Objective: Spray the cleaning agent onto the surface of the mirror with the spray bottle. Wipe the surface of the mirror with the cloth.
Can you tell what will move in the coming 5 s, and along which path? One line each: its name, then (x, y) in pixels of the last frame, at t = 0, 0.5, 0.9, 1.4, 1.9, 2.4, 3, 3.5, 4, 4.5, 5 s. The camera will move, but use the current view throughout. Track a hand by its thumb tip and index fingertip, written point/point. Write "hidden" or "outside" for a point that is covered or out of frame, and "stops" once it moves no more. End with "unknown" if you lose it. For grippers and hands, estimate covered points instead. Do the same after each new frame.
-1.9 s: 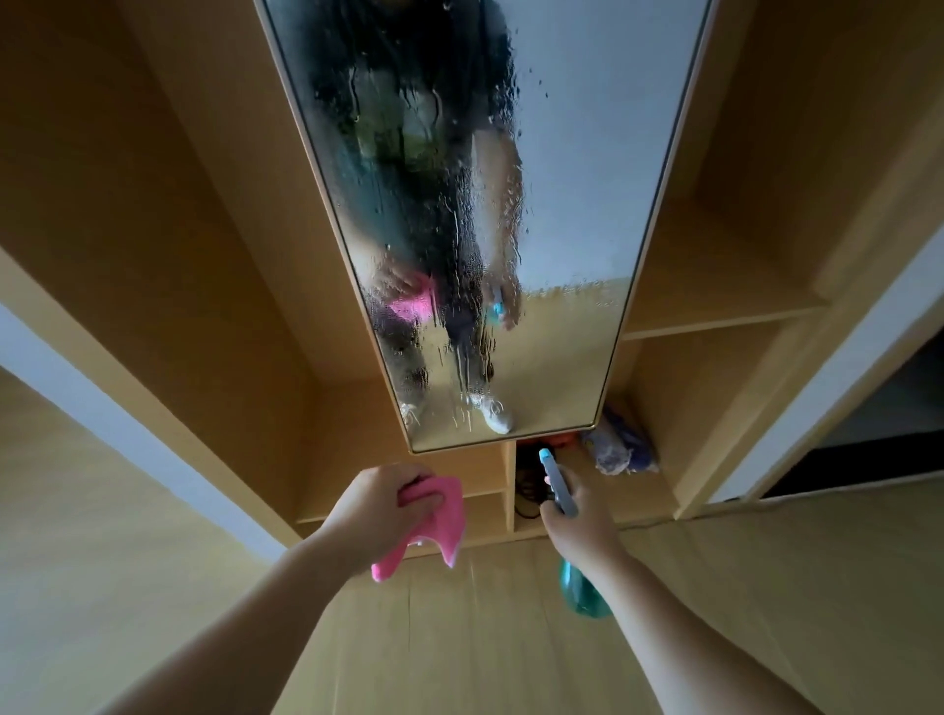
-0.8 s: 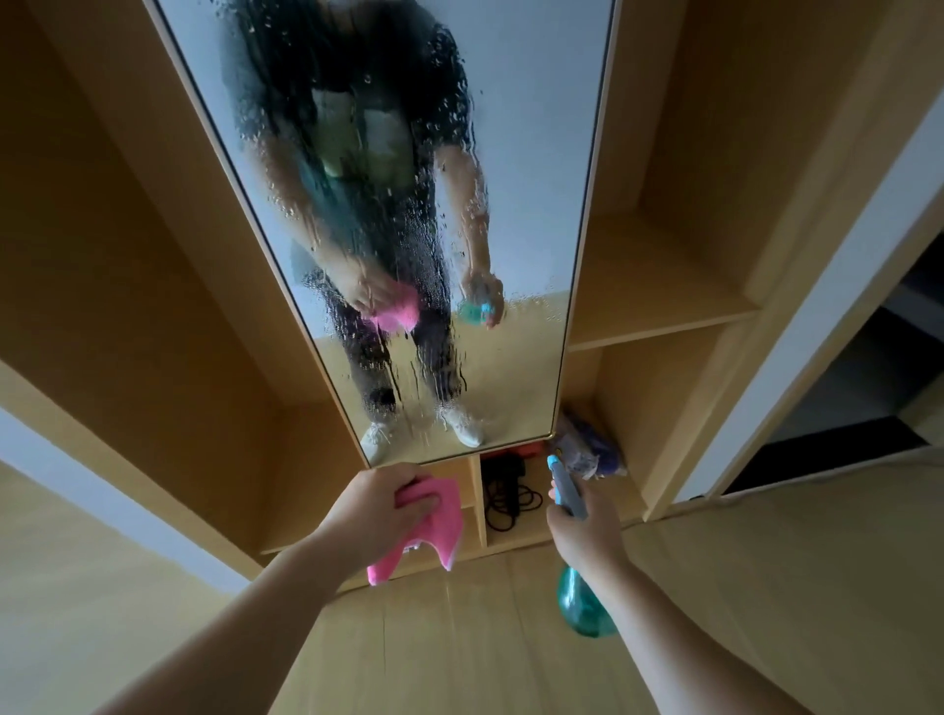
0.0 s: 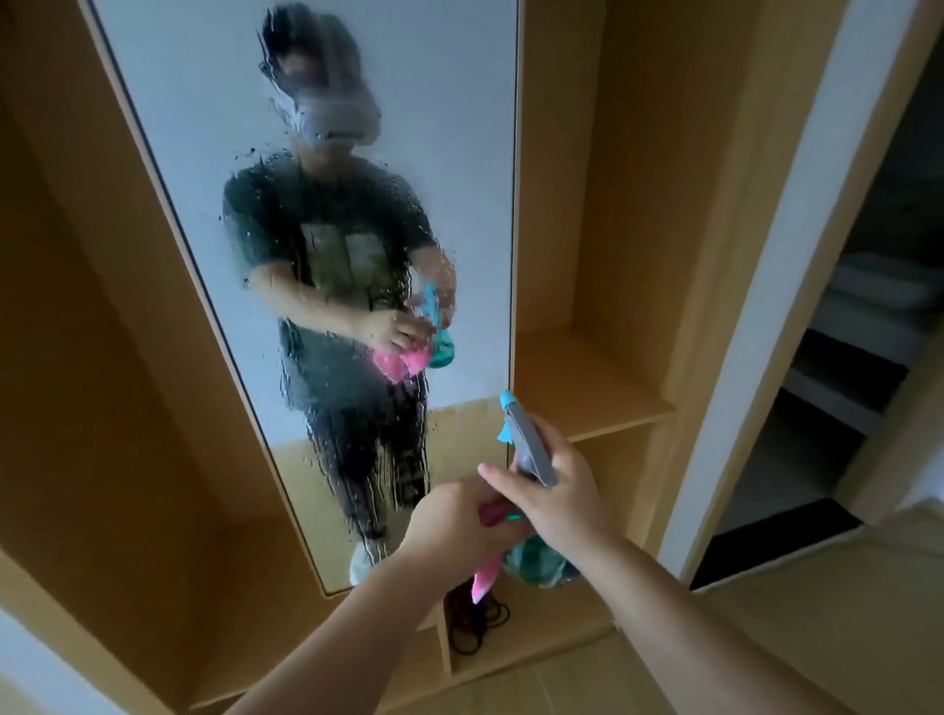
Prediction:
green spray bottle: (534, 509) (496, 477) (588, 401) (649, 331) (608, 335) (606, 350) stops
pink cloth: (488, 553) (471, 527) (536, 471) (607, 409) (585, 409) (590, 406) (600, 389) (613, 366) (533, 358) (534, 263) (484, 197)
left hand: (529, 518)/(517, 528) (510, 482)/(498, 490) (549, 447)/(546, 432) (606, 388)/(603, 387) (577, 386)/(572, 390) (580, 388)/(581, 389) (592, 368)/(591, 369) (608, 329)/(596, 323) (539, 330)/(502, 318) (503, 269)/(493, 233) (389, 135)/(402, 127)
right hand: (479, 463)/(503, 417) (493, 467)/(503, 440) (583, 401)/(587, 383) (622, 342)/(624, 327) (589, 342)/(591, 337) (585, 355)/(587, 348) (611, 359)/(610, 332) (649, 323)/(646, 323) (539, 408)/(514, 350) (551, 251)/(533, 256) (542, 157)/(534, 156)

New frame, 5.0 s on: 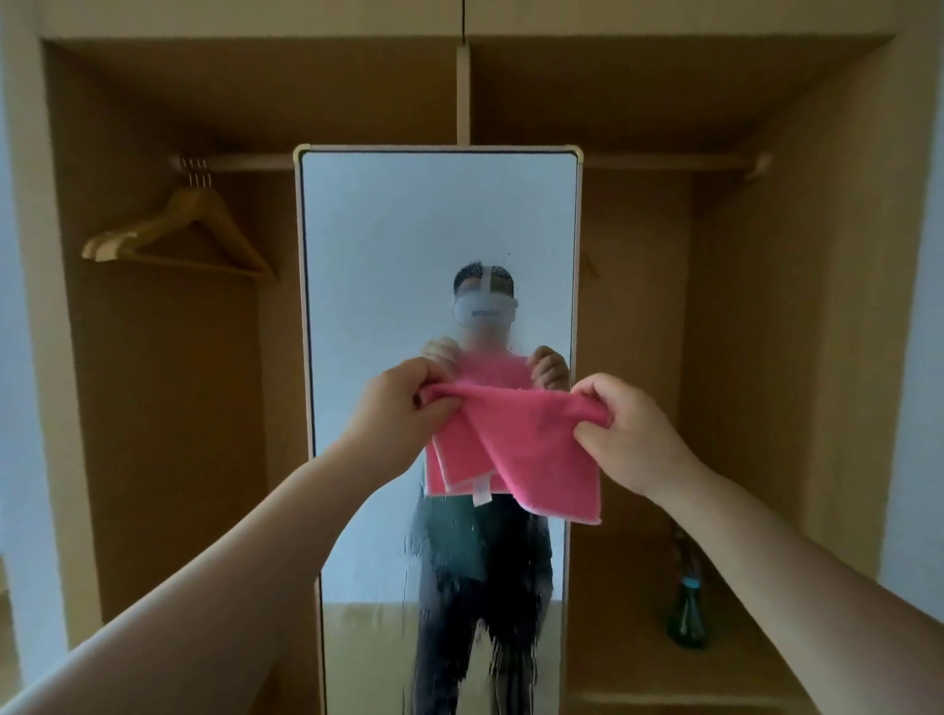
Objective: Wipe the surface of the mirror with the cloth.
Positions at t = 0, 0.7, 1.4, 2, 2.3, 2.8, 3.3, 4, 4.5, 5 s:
pink cloth: (516, 445) (475, 325) (498, 212) (522, 209) (537, 203) (535, 201) (533, 224) (526, 305) (521, 329) (512, 277)
left hand: (450, 397)/(456, 396) (405, 292)/(397, 276) (446, 196)/(436, 194) (367, 205)/(367, 210) (321, 233)/(319, 218) (310, 263)/(318, 256) (312, 268)/(325, 290) stops
right hand: (572, 416)/(562, 417) (551, 269)/(556, 264) (514, 181)/(554, 152) (496, 210)/(528, 153) (515, 219)/(515, 156) (503, 179)/(523, 151) (503, 213)/(522, 177) (501, 304)/(513, 265) (497, 330)/(507, 290) (487, 277)/(496, 239)

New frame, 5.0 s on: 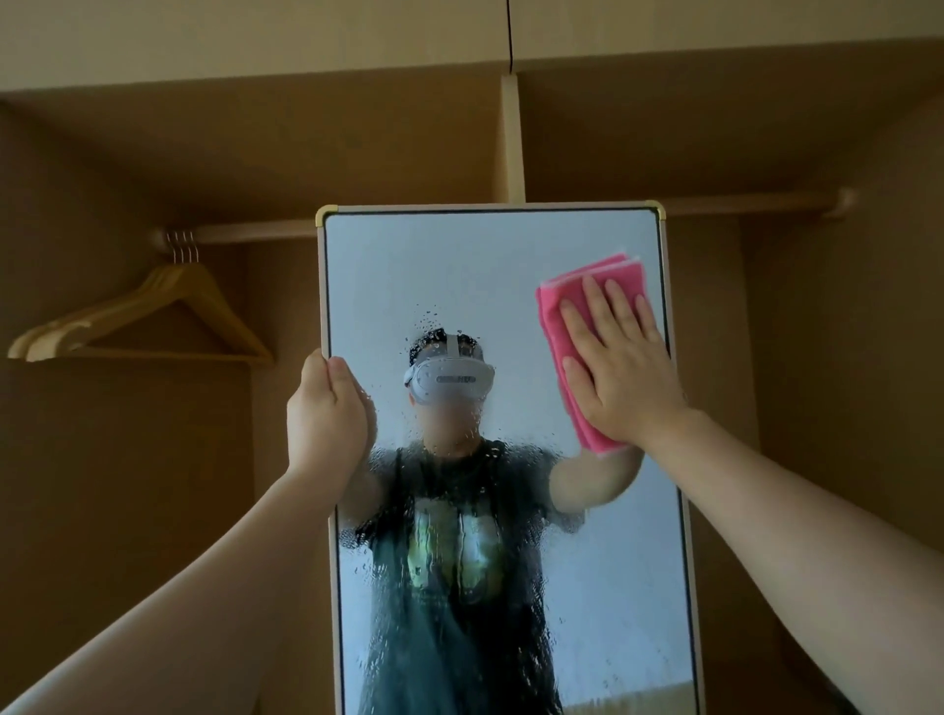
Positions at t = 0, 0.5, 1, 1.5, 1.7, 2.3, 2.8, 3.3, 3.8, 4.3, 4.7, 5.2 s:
pink cloth: (596, 349) (573, 276) (557, 302) (548, 383) (547, 415) (539, 489) (515, 468) (490, 321) (483, 275) (461, 361) (443, 480) (435, 474)
left hand: (328, 357)/(345, 381) (328, 360)/(347, 384) (327, 360)/(346, 382) (327, 358)/(349, 383) (326, 357)/(347, 384) (326, 403)/(355, 439) (328, 447)/(355, 485) (329, 449)/(349, 491) (329, 448)/(344, 490) (328, 452)/(342, 492) stops
right hand: (563, 352)/(566, 301) (535, 274)/(542, 224) (519, 313)/(522, 261) (510, 395)/(512, 340) (508, 425)/(509, 370) (495, 504)/(493, 441) (472, 486)/(456, 428) (449, 335)/(442, 280) (435, 280)/(437, 228) (413, 377)/(410, 318) (389, 492)/(389, 427) (382, 485)/(372, 421)

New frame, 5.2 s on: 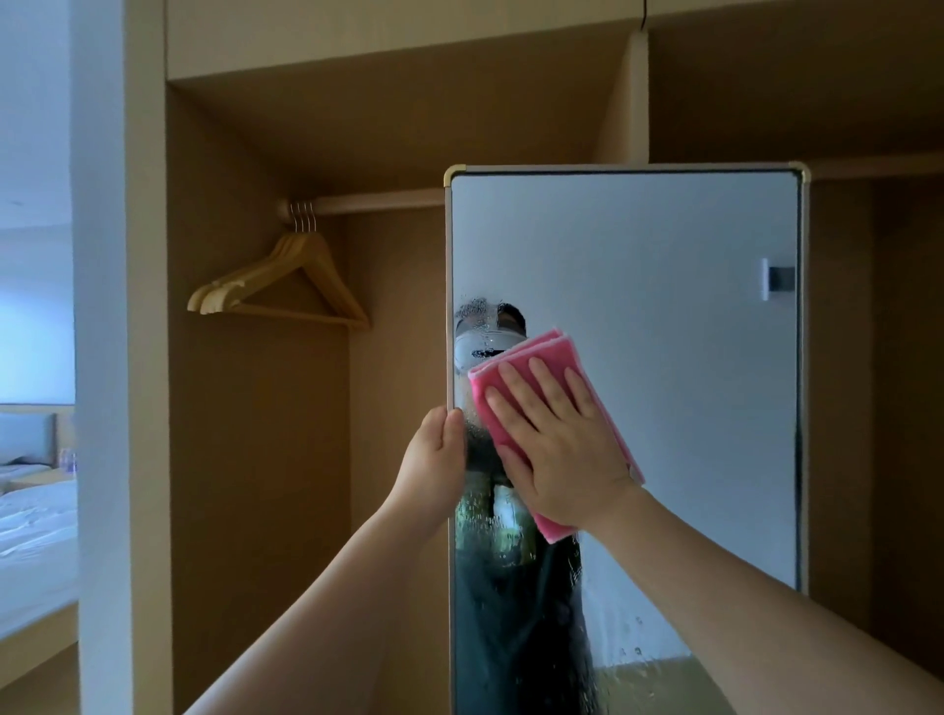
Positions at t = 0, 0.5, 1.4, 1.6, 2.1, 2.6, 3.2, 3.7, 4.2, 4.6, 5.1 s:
pink cloth: (550, 431) (524, 300) (512, 273) (511, 325) (514, 473) (527, 519) (620, 426) (574, 467) (515, 508) (506, 550) (511, 650)
left hand: (455, 409)/(461, 442) (452, 410)/(454, 446) (446, 426)/(475, 421) (448, 428)/(487, 424) (447, 431)/(479, 432) (446, 436)/(474, 453) (443, 486)/(476, 485) (443, 531)/(476, 522) (439, 535)/(471, 523) (438, 539)/(473, 528) (445, 547)/(472, 553)
right hand: (501, 437)/(491, 378) (479, 305)/(476, 252) (460, 276)/(465, 227) (458, 333)/(462, 277) (462, 480)/(465, 415) (479, 529)/(476, 463) (575, 430)/(581, 370) (522, 463)/(537, 402) (462, 499)/(482, 442) (453, 542)/(473, 481) (463, 649)/(476, 583)

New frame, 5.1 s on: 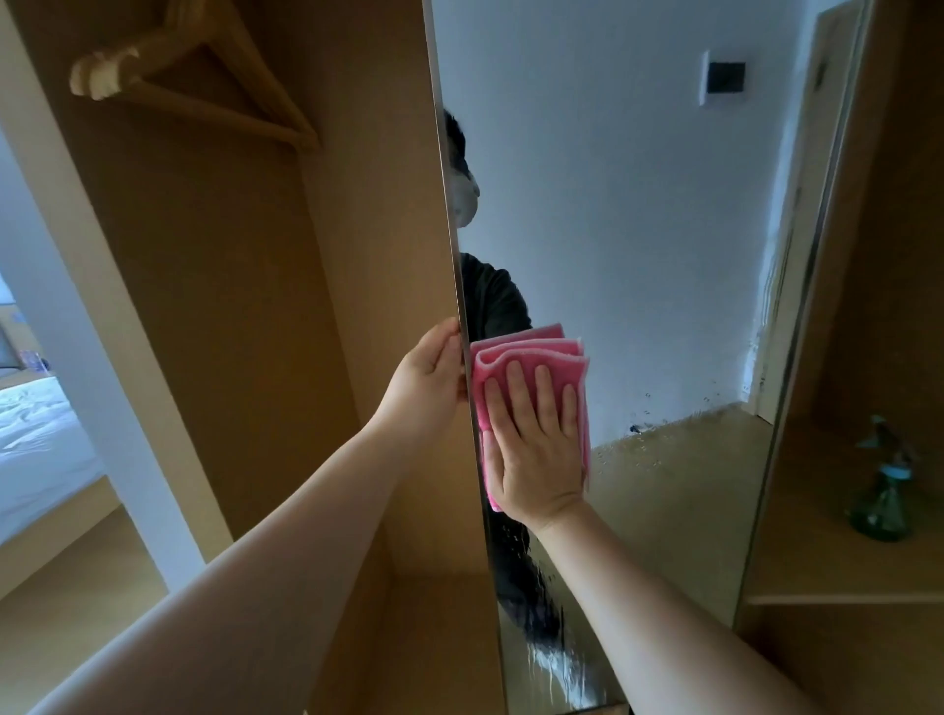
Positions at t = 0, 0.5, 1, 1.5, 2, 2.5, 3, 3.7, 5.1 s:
pink cloth: (531, 416) (540, 409) (603, 304) (620, 281) (625, 381) (627, 443) (701, 293) (721, 320) (753, 310)
left hand: (458, 332)/(485, 338) (462, 373)/(486, 396) (466, 377)/(488, 403) (460, 384)/(481, 410) (459, 397)/(473, 400) (460, 403)/(480, 401) (459, 404)/(485, 406) (457, 407)/(483, 408) (458, 413)/(472, 412)
right hand: (485, 422)/(492, 365) (500, 417)/(502, 360) (566, 315)/(559, 258) (583, 297)/(579, 237) (582, 398)/(594, 339) (592, 455)/(597, 402) (657, 279)/(693, 226) (685, 311)/(728, 261) (706, 303)/(744, 244)

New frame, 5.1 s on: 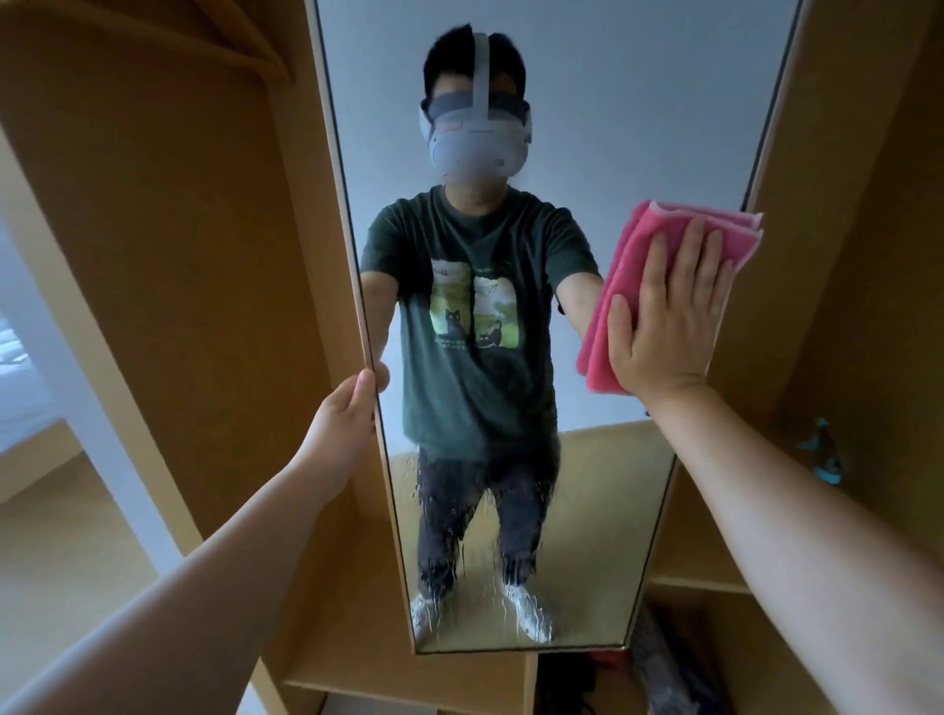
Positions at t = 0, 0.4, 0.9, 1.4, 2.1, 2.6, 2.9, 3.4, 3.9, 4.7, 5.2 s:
pink cloth: (665, 296) (667, 313) (655, 359) (639, 436) (613, 542) (607, 556) (600, 546) (571, 468) (563, 468) (516, 577) (509, 575)
left hand: (363, 371)/(386, 372) (376, 422)/(394, 417) (383, 466)/(399, 481) (384, 496)/(410, 512) (389, 514)/(409, 534) (390, 515)/(408, 538) (390, 515)/(407, 539) (390, 522)/(405, 543) (390, 521)/(404, 541) (389, 528)/(405, 543) (394, 561)/(400, 572)
right hand: (621, 285)/(666, 224) (618, 304)/(659, 245) (612, 352)/(649, 297) (600, 433)/(628, 381) (584, 534)/(602, 497) (576, 547)/(593, 508) (569, 540)/(583, 500) (539, 475)/(546, 421) (531, 478)/(536, 427) (492, 581)/(483, 549) (483, 575)/(471, 546)

